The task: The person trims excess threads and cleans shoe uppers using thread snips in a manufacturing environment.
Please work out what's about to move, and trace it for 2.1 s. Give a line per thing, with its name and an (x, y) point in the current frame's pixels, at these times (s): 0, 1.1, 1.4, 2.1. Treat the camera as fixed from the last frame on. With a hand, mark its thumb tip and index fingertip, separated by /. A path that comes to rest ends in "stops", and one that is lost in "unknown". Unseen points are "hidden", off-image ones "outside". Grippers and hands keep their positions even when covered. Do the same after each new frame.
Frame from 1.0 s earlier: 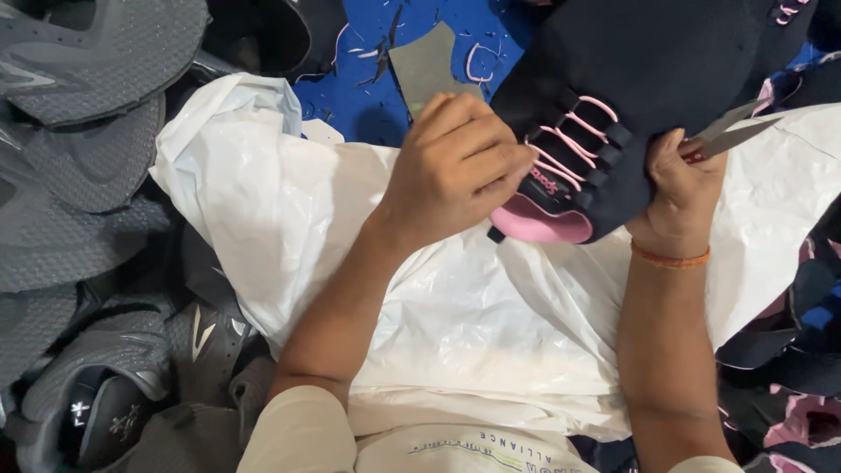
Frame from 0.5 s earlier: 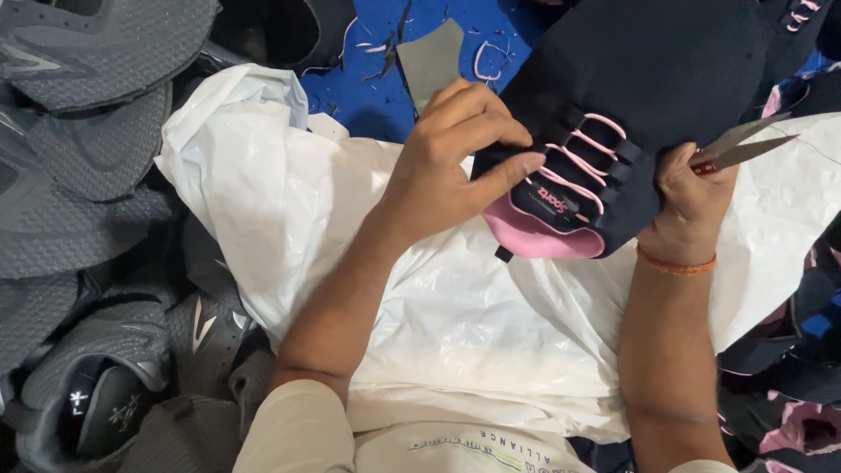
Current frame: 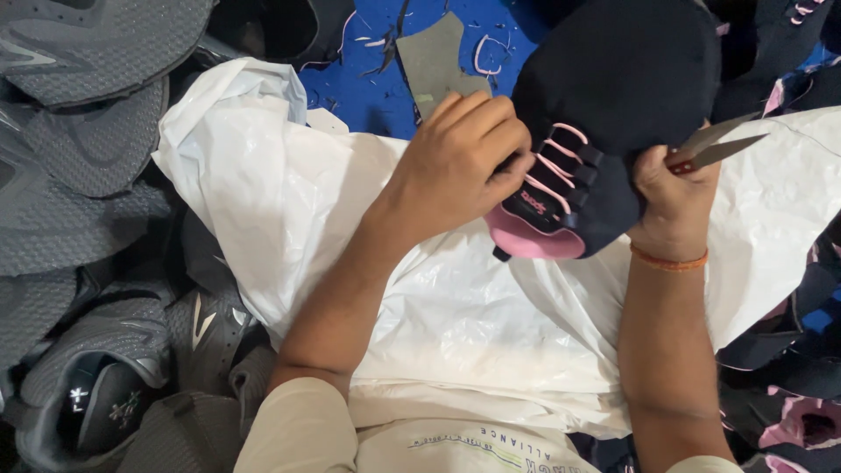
black shoe upper with pink laces: (602, 129) (599, 137) (595, 128) (586, 137)
left hand: (522, 151)/(508, 150) (542, 183)/(545, 173) (513, 143)/(527, 142) (514, 142)/(513, 142)
right hand: (649, 146)/(668, 103) (648, 146)/(667, 98) (635, 144)/(651, 113) (632, 146)/(644, 111)

